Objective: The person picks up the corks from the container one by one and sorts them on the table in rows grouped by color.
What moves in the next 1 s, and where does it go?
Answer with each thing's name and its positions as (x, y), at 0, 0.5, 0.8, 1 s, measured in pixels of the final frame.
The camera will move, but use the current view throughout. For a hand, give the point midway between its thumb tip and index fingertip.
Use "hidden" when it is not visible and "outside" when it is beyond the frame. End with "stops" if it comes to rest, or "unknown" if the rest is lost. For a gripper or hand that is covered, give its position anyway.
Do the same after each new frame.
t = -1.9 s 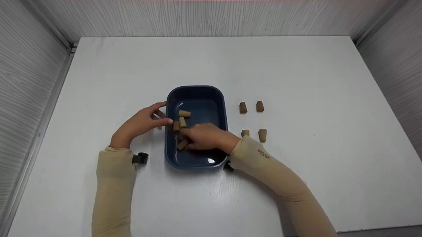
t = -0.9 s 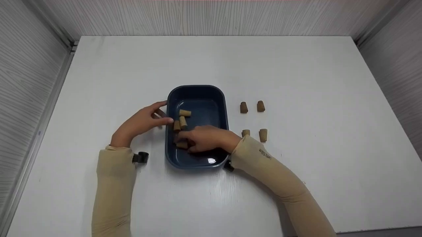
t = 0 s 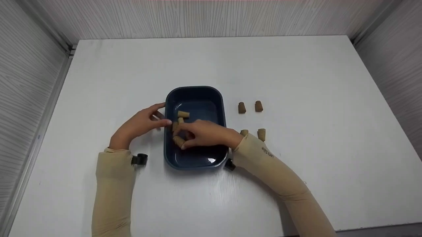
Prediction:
dark brown cork: (179, 142) (181, 134) (190, 122) (197, 117)
right hand: (176, 139) (178, 131) (186, 121) (195, 115)

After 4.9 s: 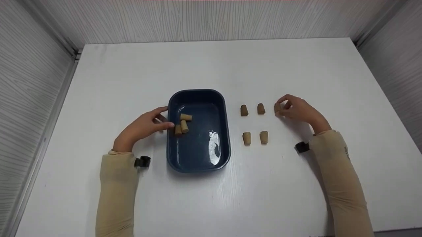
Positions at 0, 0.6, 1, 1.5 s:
right hand: (275, 106) (279, 101) (281, 96) (267, 96)

